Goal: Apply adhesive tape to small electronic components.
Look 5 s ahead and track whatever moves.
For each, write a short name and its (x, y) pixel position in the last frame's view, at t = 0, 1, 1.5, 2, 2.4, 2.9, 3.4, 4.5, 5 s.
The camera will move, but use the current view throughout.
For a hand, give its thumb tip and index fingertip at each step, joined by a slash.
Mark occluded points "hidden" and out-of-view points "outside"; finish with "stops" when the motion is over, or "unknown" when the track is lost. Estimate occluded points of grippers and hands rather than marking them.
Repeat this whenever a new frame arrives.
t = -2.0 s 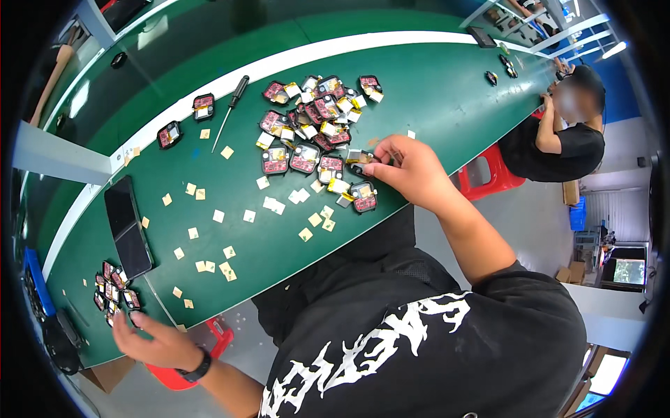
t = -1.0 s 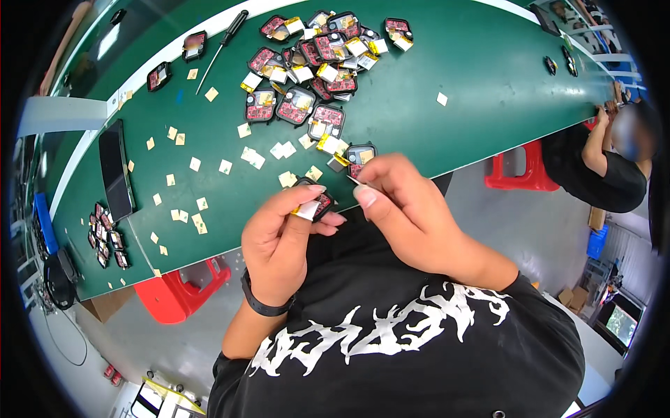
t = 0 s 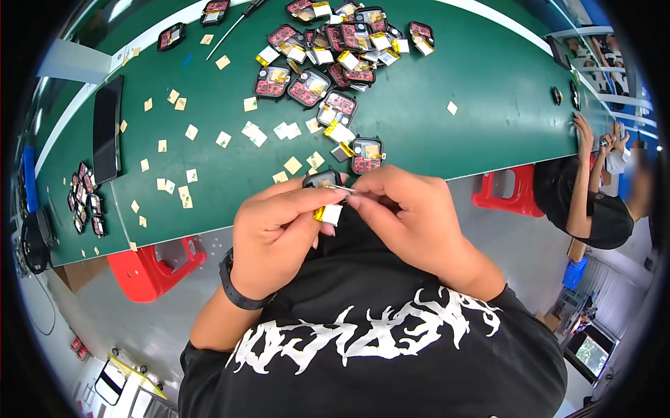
black watch case with red circuit board and battery: (325, 186) (306, 199) (316, 192) (322, 185) (319, 184) (314, 187) (315, 185) (301, 215) (297, 231)
metal tweezers: (352, 191) (365, 214) (359, 206) (359, 195) (363, 189) hidden hidden (347, 186) (345, 183)
beige square of tape backing paper: hidden (334, 226) (334, 206) (342, 187) (346, 175) (341, 163) (336, 159) (319, 177) (329, 167)
left hand: (314, 212)/(340, 189) (308, 207)/(316, 171) (310, 204)/(321, 163) (310, 206)/(328, 159) (310, 208)/(323, 156) (308, 208)/(314, 153) (305, 205)/(311, 148) (304, 224)/(309, 194) (279, 245)/(298, 198)
right hand: (361, 197)/(365, 187) (344, 216)/(336, 194) (336, 213)/(342, 199) (334, 202)/(338, 197) (330, 192)/(334, 190) (326, 187)/(338, 189) (325, 186)/(339, 187) (307, 205)/(317, 195) (311, 213)/(303, 196)

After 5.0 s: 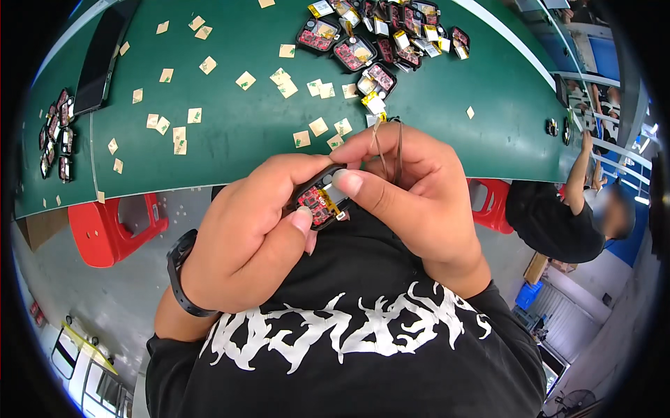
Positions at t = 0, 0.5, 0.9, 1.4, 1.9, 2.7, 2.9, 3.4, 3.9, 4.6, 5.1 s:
black watch case with red circuit board and battery: (322, 198) (310, 187) (313, 193) (326, 207) (340, 209) (340, 222) (335, 220) (304, 206) (271, 195) (82, 141) (82, 143)
black watch case with red circuit board and battery: (396, 134) (396, 134) (396, 134) (396, 134) (396, 134) (396, 134) (396, 134) (396, 134) (400, 135) (401, 144) (281, 138)
metal tweezers: (389, 154) (394, 204) (395, 244) (354, 231) (353, 238) (354, 254) (346, 249) (436, 189) (425, 142) (416, 158) (335, 143)
beige square of tape backing paper: (376, 134) (394, 196) hidden hidden hidden hidden hidden hidden hidden hidden hidden
left hand: (301, 212)/(324, 162) (282, 205)/(316, 146) (284, 204)/(317, 148) (301, 214)/(333, 163) (313, 210)/(341, 167) (308, 221)/(340, 185) (308, 222)/(341, 184) (292, 212)/(304, 178) (241, 222)/(269, 159) (86, 146)/(65, 136) (269, 153)/(285, 106)
right hand: (346, 179)/(335, 160) (372, 203)/(382, 181) (378, 239)/(413, 214) (388, 224)/(394, 212) (388, 233)/(394, 219) (390, 250)/(390, 235) (387, 249)/(383, 237) (421, 197)/(419, 172) (391, 155)/(418, 117) (389, 154)/(414, 127) (313, 167)/(327, 114)

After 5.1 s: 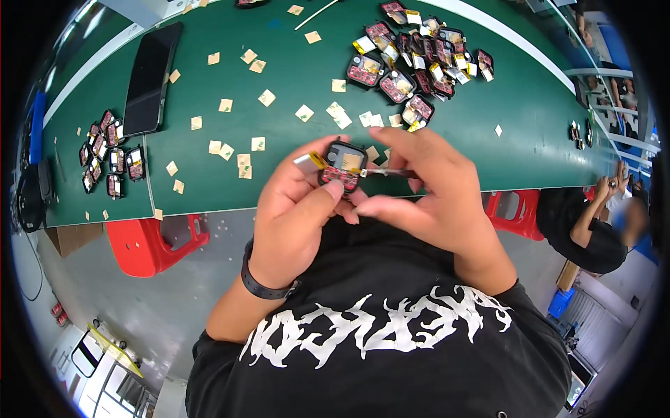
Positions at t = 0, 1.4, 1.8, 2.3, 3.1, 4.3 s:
black watch case with red circuit board and battery: (342, 167) (354, 170) (356, 172) (361, 172) (363, 195) (365, 223)
metal tweezers: (389, 171) (413, 178) (407, 184) (406, 179) (409, 170) (454, 211)
beige square of tape backing paper: hidden hidden hidden (381, 171) (391, 154) (436, 216)
left hand: (333, 180)/(341, 137) (356, 182)/(358, 153) (356, 180)/(361, 160) (360, 185)/(369, 161) (359, 209)/(375, 180) (357, 230)/(363, 191)
right hand: (371, 191)/(382, 147) (385, 181)/(393, 175) (386, 189)/(393, 181) (387, 185)/(390, 183) (375, 202)/(385, 176) (393, 216)/(392, 194)

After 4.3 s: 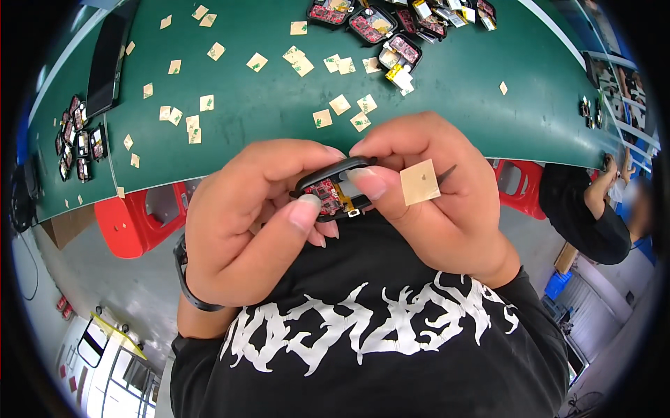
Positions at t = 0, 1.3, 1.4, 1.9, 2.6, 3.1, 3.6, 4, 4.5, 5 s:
black watch case with red circuit board and battery: (335, 190) hidden hidden (64, 164) stops
black watch case with red circuit board and battery: (400, 55) (408, 75) (412, 78) (351, 128) (289, 124) (284, 107) (273, 115) (279, 114) (274, 113) (268, 113)
metal tweezers: (445, 176) (417, 81) (422, 83) (389, 161) (393, 124) (314, 117) (309, 119) (344, 106) (343, 121) (339, 111)
left hand: (304, 198)/(321, 147) (102, 127)/(84, 107) (97, 123)/(81, 104) (115, 138)/(112, 83) (289, 129)/(290, 86) (276, 115)/(287, 79) (262, 115)/(282, 83) (278, 122)/(286, 92) (278, 127)/(278, 95) (271, 134)/(272, 95)
right hand: (359, 180)/(358, 151) (392, 88)/(419, 52) (395, 89)/(423, 55) (348, 155)/(356, 73) (364, 131)/(394, 138) (336, 135)/(348, 127) (327, 132)/(338, 121) (309, 116)/(321, 95) (302, 127)/(309, 124) (290, 112)/(298, 117)

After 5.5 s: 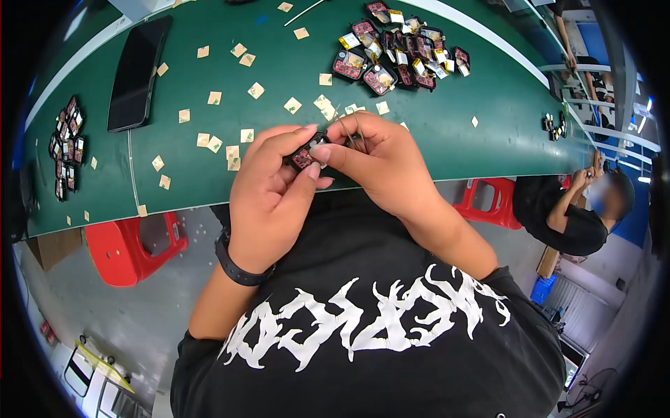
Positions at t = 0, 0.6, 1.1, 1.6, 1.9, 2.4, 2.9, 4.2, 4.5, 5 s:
black watch case with red circuit board and battery: (309, 153) (321, 166) (325, 186) (322, 184) (310, 184) (287, 194) (99, 179) (83, 179) stops
black watch case with red circuit board and battery: (349, 65) (349, 65) (349, 65) (349, 65) (349, 65) (349, 65) (349, 65) (330, 67) (294, 99) (294, 118)
metal tweezers: (354, 136) (358, 148) (344, 192) (330, 238) (309, 237) (285, 241) (357, 94) (421, 147) (400, 141) (322, 118)
left hand: (309, 169)/(308, 124) (317, 183)/(326, 149) (305, 210)/(324, 151) (290, 203)/(313, 157) (281, 205)/(303, 166) (271, 211)/(293, 181) (89, 182)/(91, 176) (335, 76)/(317, 64) (299, 95)/(295, 83) (294, 124)/(289, 97)
right hand: (318, 151)/(325, 141) (330, 172)/(347, 177) (342, 200)/(357, 179) (341, 215)/(325, 200) (329, 216)/(316, 201) (310, 226)/(311, 217) (364, 105)/(363, 88) (400, 144)/(411, 159) (386, 145)/(390, 142) (341, 128)/(347, 122)

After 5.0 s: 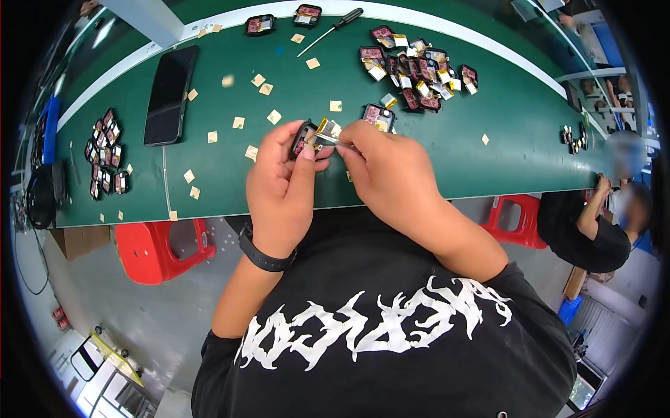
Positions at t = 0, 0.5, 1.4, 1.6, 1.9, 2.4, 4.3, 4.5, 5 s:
black watch case with red circuit board and battery: (308, 141) (301, 144) (304, 149) (302, 150) (309, 149) (309, 154) (138, 183) (143, 178) (143, 178)
black watch case with red circuit board and battery: (378, 118) (378, 118) (378, 118) (378, 118) (378, 118) (378, 118) (378, 118) (379, 133) (362, 138)
metal tweezers: (333, 141) (334, 150) (352, 146) (348, 151) (358, 146) (364, 147) (386, 130) (392, 131) (411, 150)
left hand: (307, 147)/(304, 122) (298, 147)/(302, 122) (306, 150)/(314, 132) (306, 151)/(313, 134) (310, 154)/(313, 133) (308, 167)/(314, 136) (125, 173)/(115, 174) (189, 150)/(176, 140) (352, 149)/(358, 111)
right hand: (351, 150)/(356, 145) (341, 162)/(352, 156) (332, 159)/(333, 149) (327, 157)/(334, 152) (326, 154)/(332, 154) (322, 158)/(331, 154) (375, 138)/(382, 106) (371, 147)/(373, 121) (390, 158)/(393, 148)

